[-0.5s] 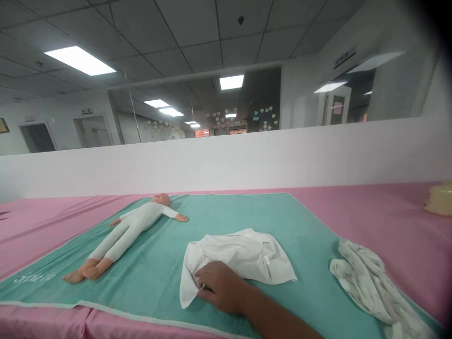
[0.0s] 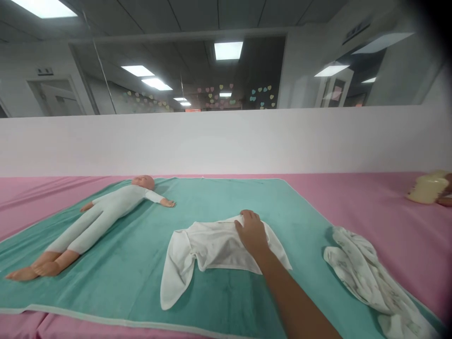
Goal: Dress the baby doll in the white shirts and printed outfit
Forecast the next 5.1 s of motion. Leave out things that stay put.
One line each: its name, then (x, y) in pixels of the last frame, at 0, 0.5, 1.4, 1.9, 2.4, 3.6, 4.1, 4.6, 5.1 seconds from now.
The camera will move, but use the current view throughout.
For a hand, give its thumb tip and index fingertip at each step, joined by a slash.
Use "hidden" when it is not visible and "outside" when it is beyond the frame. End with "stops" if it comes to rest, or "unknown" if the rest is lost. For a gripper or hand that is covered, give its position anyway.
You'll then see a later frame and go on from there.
white long-sleeved baby shirt: (222, 248) (219, 251) (207, 241) (219, 236) (210, 237) (219, 223) (212, 220) (217, 223) (214, 216)
right hand: (239, 222)/(240, 217) (244, 224)/(248, 221) (243, 206)/(239, 214) (265, 203)/(264, 198) (246, 214)/(246, 219) (224, 225)/(229, 216) (221, 212)/(228, 202) (224, 210)/(226, 195) (227, 205)/(226, 190)

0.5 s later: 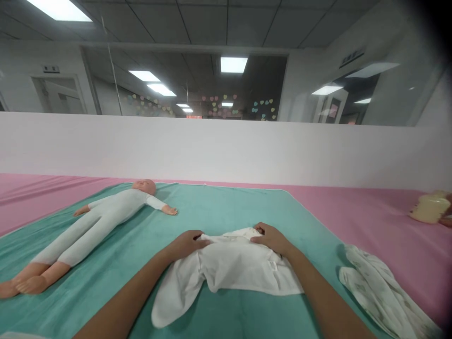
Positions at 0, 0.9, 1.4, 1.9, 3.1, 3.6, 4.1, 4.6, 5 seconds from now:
white long-sleeved baby shirt: (230, 265) (219, 254) (233, 250) (221, 249) (228, 233) (219, 229) (225, 232) (221, 224) (223, 227)
left hand: (209, 236)/(204, 240) (190, 227)/(183, 234) (187, 232)/(191, 227) (180, 224)/(181, 220) (229, 262)/(235, 236) (225, 250)/(225, 252) (221, 226)/(223, 221) (208, 214)/(207, 202) (213, 218)/(212, 205)
right hand: (254, 236)/(257, 232) (257, 217)/(252, 225) (282, 215)/(279, 210) (259, 225)/(258, 230) (233, 235)/(237, 226) (228, 221)/(234, 210) (232, 219)/(234, 203) (236, 214)/(235, 198) (237, 216)/(239, 202)

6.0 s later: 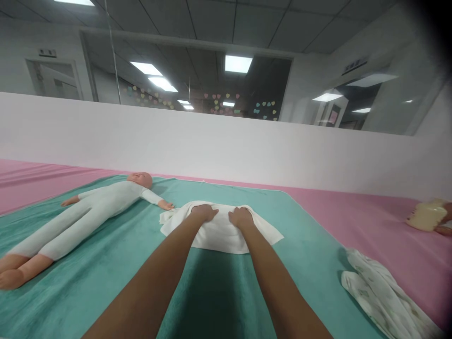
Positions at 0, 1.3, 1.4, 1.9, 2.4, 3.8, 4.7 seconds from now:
right hand: (231, 213)/(236, 213) (223, 217)/(227, 211) (220, 219)/(225, 211) (218, 236)/(220, 224) (229, 254)/(229, 254) (229, 253)/(232, 259) (274, 227)/(276, 229)

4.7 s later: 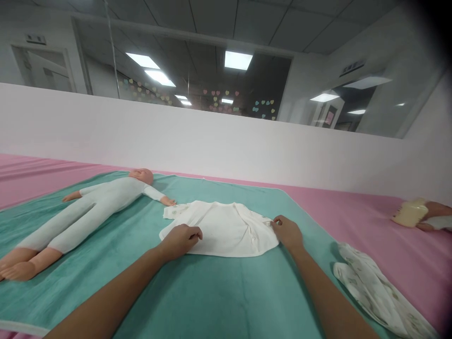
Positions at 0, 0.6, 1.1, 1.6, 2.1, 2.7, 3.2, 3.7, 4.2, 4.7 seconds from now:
left hand: (196, 235)/(201, 241) (198, 233)/(202, 240) (198, 233)/(202, 239) (198, 233)/(201, 240) (198, 233)/(201, 239) (198, 233)/(201, 239) (197, 233)/(200, 239) (198, 233)/(201, 239) (198, 234)/(201, 239) (189, 221)/(194, 222)
right hand: (273, 222)/(275, 225) (282, 217)/(281, 214) (258, 225)/(253, 218) unknown

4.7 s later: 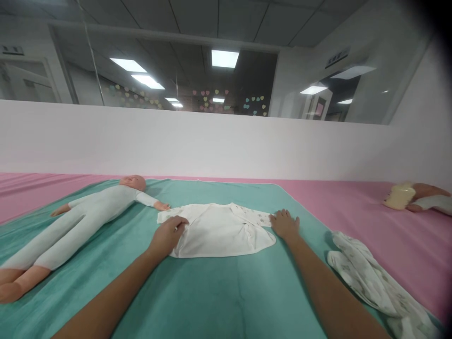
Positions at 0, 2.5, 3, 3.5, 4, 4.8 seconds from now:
left hand: (182, 225)/(187, 225) (195, 233)/(198, 221) (197, 240)/(203, 227) (195, 259)/(204, 229) (187, 241)/(198, 236) (186, 243)/(192, 245)

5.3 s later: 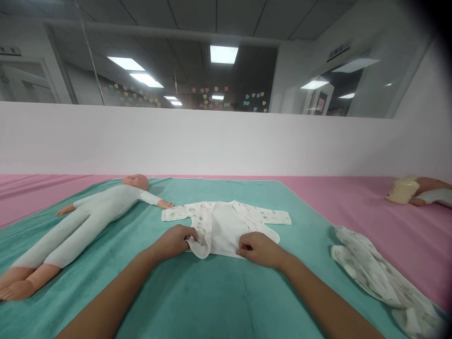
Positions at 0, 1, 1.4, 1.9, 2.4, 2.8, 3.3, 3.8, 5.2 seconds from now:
left hand: (188, 244)/(196, 245) (184, 234)/(196, 228) (206, 232)/(213, 229) (212, 236)/(218, 227) (251, 230)/(251, 222) (254, 236)/(255, 227) (238, 229)/(247, 233) (242, 220)/(236, 218) (250, 224)/(250, 219)
right hand: (240, 251)/(249, 255) (228, 257)/(217, 252) (225, 237)/(230, 223) (249, 216)/(249, 226) (259, 224)/(269, 228) (263, 206)/(267, 212) (253, 228)/(247, 220) (238, 255)/(240, 239) (257, 224)/(269, 235)

